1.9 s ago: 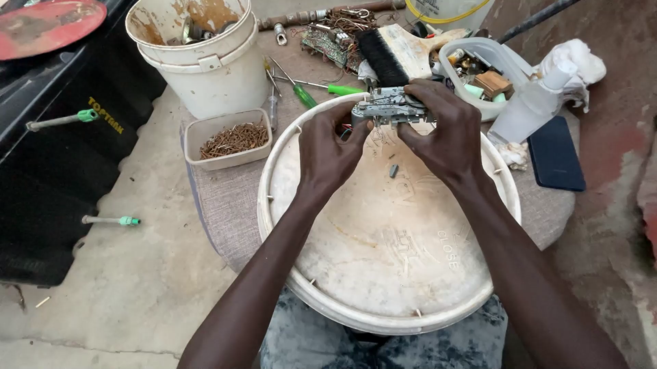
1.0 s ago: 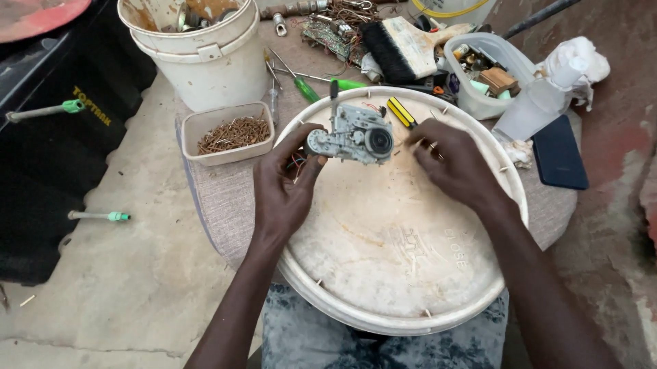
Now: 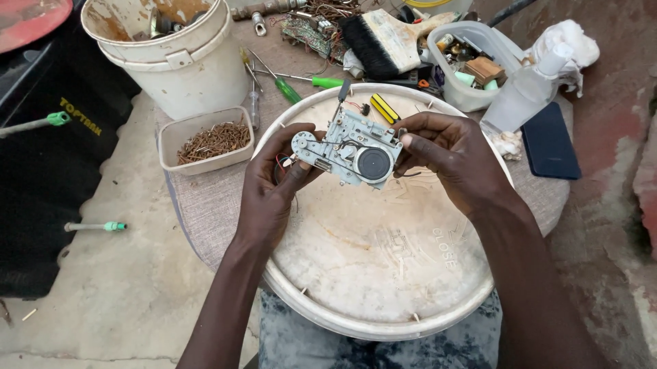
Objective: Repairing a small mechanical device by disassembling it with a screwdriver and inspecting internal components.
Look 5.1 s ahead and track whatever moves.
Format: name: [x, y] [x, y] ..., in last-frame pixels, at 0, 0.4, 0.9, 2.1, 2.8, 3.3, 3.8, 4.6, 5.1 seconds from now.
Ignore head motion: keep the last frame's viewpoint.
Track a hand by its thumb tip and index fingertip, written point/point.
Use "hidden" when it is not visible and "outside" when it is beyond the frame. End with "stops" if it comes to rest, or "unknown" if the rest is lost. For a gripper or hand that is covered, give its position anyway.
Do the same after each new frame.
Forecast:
grey cassette player mechanism: [351, 150] [350, 146] [359, 146] [348, 137] [350, 78] [375, 53] [353, 64] [356, 69] [360, 65]
small grey metal piece: [401, 133] [398, 135] [404, 134] [423, 103] [406, 36] [425, 24] [396, 150] [387, 159] [387, 159]
left hand: [311, 158]/[308, 124] [309, 157]/[310, 121] [318, 166]/[307, 124] [322, 121]/[324, 101] [319, 29]/[364, 40] outside/[395, 15] [345, 22]/[352, 43] [343, 38]/[346, 66] [354, 29]/[364, 31]
right hand: [403, 140]/[392, 130] [399, 147]/[390, 132] [403, 143]/[396, 129] [419, 110]/[421, 97] [401, 39]/[400, 27] [429, 22]/[433, 15] [406, 149]/[396, 142] [410, 127]/[412, 127] [391, 61]/[386, 62]

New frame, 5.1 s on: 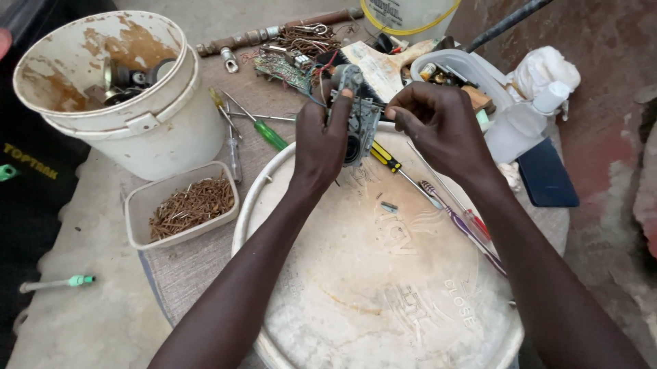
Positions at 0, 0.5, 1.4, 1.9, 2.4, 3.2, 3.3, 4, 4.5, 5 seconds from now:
grey cassette player mechanism: [356, 118] [362, 114] [360, 115] [359, 125] [355, 119] [366, 123] [367, 123] stops
left hand: [349, 82]/[357, 80] [355, 92]/[364, 86] [349, 92]/[360, 87] [348, 86]/[349, 76] [332, 85]/[347, 70] [336, 95]/[373, 83] [337, 95]/[371, 76] [340, 90]/[374, 88] [344, 92]/[380, 95] [338, 91]/[375, 77]
right hand: [389, 111]/[384, 112] [386, 112]/[381, 115] [380, 115]/[380, 117] [387, 114]/[393, 126] [427, 152]/[426, 151] [426, 148]/[423, 153] [425, 138]/[426, 145] [442, 92]/[438, 69] [400, 115]/[402, 107] [400, 111]/[401, 108]

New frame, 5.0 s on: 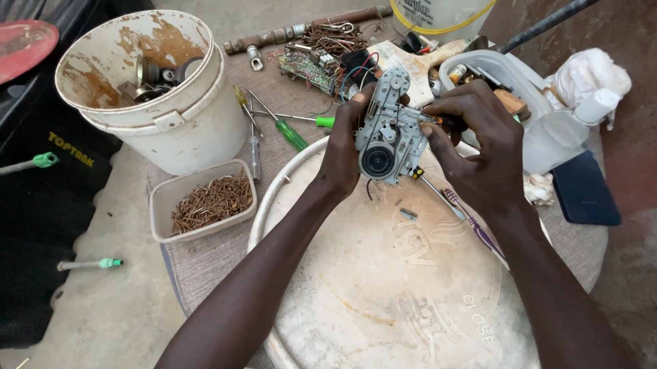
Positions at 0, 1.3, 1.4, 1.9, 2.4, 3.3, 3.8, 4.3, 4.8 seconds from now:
grey cassette player mechanism: [391, 132] [398, 129] [392, 126] [386, 126] [391, 126] [372, 118] [388, 125] [390, 127] [381, 124]
left hand: [361, 95]/[400, 81] [380, 102]/[400, 85] [370, 101]/[387, 78] [368, 101]/[370, 79] [364, 100]/[373, 75] [336, 93]/[361, 93] [357, 92]/[381, 71] [359, 93]/[387, 74] [347, 93]/[357, 75]
right hand: [425, 118]/[426, 115] [428, 117]/[429, 110] [449, 105]/[453, 90] [457, 161]/[446, 157] [451, 157]/[450, 155] [421, 240]/[418, 242] [423, 235]/[417, 235] [433, 218]/[431, 214] [445, 213]/[434, 208]

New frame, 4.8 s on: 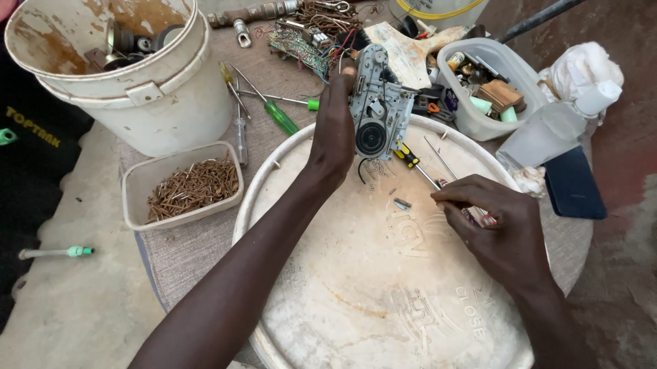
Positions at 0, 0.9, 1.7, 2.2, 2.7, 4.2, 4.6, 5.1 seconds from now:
grey cassette player mechanism: [379, 108] [390, 116] [382, 111] [378, 107] stops
small grey metal piece: [402, 203] hidden [470, 34] [394, 81] [390, 85] stops
left hand: [345, 70]/[355, 53] [372, 74]/[394, 60] [350, 69]/[382, 51] [352, 76]/[372, 78] [349, 75]/[376, 62] [350, 74]/[359, 89] [343, 76]/[363, 84] [353, 76]/[357, 60]
right hand: [443, 203]/[433, 197] [418, 217]/[397, 213] [462, 37]/[475, 15] [397, 80]/[405, 76] [394, 81]/[399, 76] [397, 81]/[401, 81] [399, 84]/[403, 88] [402, 90]/[406, 94]

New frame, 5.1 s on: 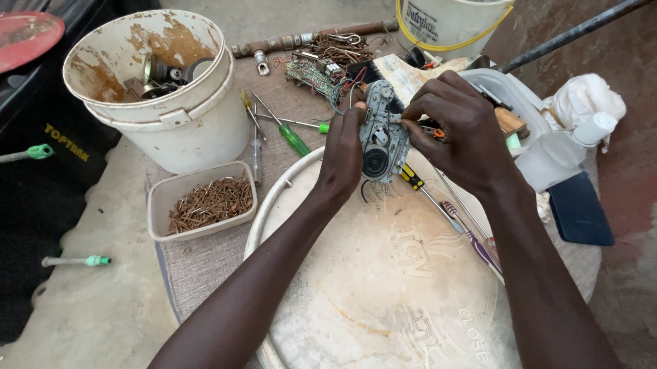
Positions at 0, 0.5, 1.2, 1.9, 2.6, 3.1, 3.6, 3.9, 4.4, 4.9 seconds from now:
left hand: [360, 106]/[365, 90] [363, 108]/[373, 117] [360, 107]/[373, 108] [363, 107]/[380, 107] [359, 106]/[371, 119] [371, 108]/[372, 100] [367, 107]/[371, 101] [367, 108]/[374, 102] [372, 114]/[385, 84] [374, 121]/[380, 85]
right hand: [405, 119]/[409, 123] [404, 116]/[404, 117] [407, 117]/[401, 119] [396, 118]/[395, 118] [398, 118]/[398, 91] [404, 115]/[399, 85] [402, 112]/[404, 75] [402, 113]/[409, 76] [417, 101]/[426, 74] [416, 108]/[428, 71]

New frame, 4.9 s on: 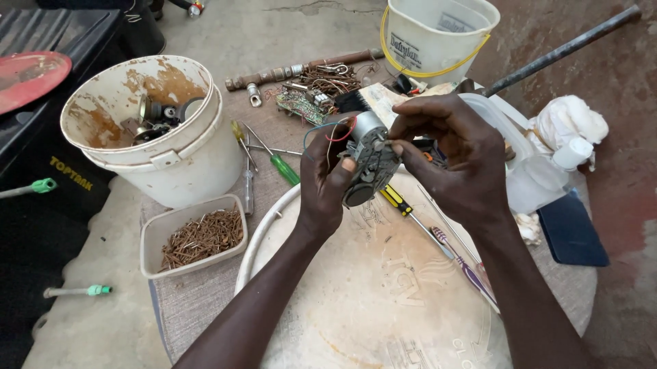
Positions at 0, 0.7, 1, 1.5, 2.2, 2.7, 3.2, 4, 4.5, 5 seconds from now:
grey cassette player mechanism: [370, 161] [368, 158] [374, 168] [386, 177] [385, 177] [375, 174] [368, 168] stops
small grey metal piece: hidden hidden hidden [395, 143] [396, 142] [405, 133] [403, 127] [381, 148] stops
left hand: [350, 157]/[357, 120] [355, 162]/[367, 128] [351, 145]/[366, 119] [369, 139]/[378, 130] [367, 137]/[380, 139] [364, 143]/[382, 122] [350, 137]/[367, 124] [349, 137]/[357, 114] [348, 136]/[355, 116] [339, 139]/[362, 129]
right hand: [391, 143]/[398, 110] [391, 145]/[395, 107] [391, 141]/[391, 117] [395, 143]/[393, 132] [394, 143]/[393, 128] [404, 136]/[407, 124] [407, 133]/[411, 120] [382, 150]/[381, 137] [378, 152]/[379, 140] [383, 146]/[381, 136]

